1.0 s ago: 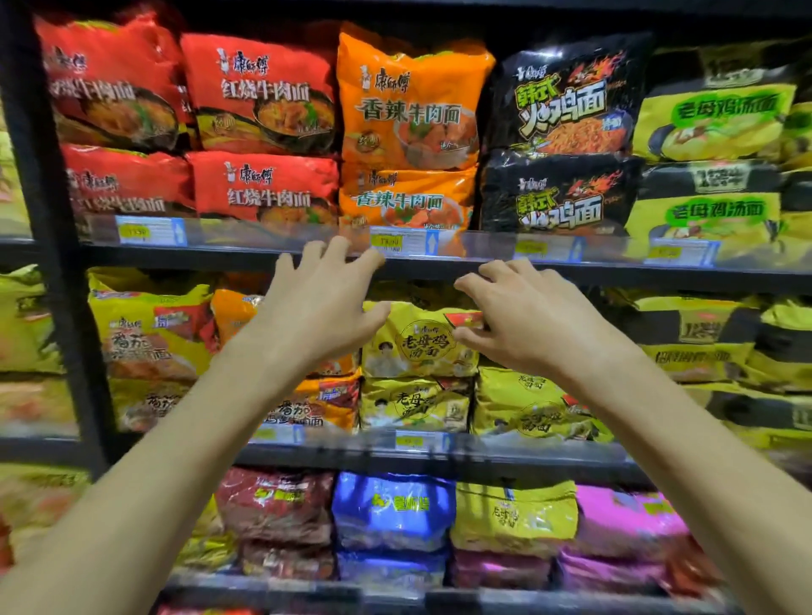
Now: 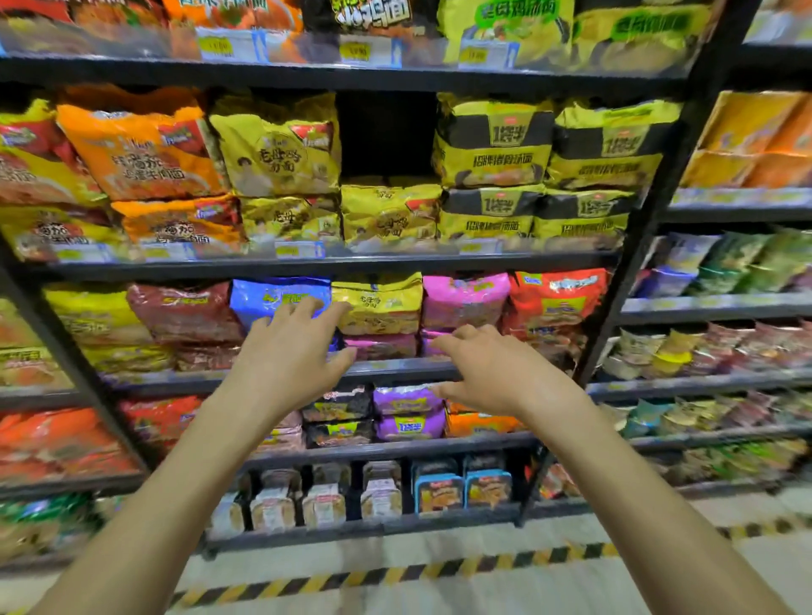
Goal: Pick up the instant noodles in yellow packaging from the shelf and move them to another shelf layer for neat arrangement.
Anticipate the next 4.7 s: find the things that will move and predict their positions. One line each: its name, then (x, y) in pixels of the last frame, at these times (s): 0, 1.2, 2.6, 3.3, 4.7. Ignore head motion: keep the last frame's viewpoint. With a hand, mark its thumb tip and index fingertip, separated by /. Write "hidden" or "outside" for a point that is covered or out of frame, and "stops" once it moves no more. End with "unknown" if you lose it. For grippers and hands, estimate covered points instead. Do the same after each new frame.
yellow instant noodle multipack: (378, 306) (378, 306) (378, 306) (375, 315) (390, 142)
left hand: (355, 345)/(345, 298) (340, 346)/(335, 309) (365, 331)/(340, 293) (358, 345)/(333, 297) (361, 181)/(332, 118)
right hand: (432, 384)/(435, 340) (408, 342)/(416, 310) (398, 323)/(414, 284) (396, 334)/(409, 286) (418, 174)/(439, 112)

